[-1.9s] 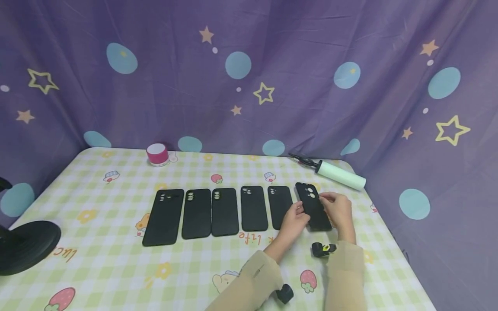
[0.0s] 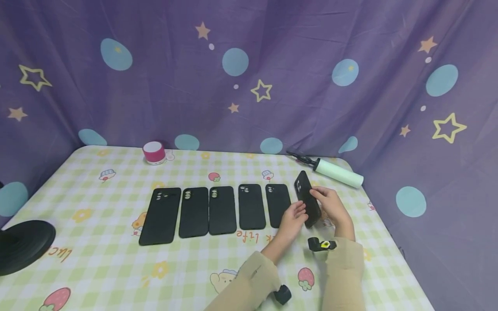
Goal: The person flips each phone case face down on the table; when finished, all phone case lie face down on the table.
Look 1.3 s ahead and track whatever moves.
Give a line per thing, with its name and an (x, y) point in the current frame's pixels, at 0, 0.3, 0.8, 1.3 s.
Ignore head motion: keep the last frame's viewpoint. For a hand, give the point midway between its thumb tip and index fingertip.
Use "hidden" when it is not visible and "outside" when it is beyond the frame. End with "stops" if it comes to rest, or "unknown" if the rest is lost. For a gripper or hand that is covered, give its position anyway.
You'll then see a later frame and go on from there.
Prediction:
right hand: (304, 188) (309, 190) (316, 194) (315, 201)

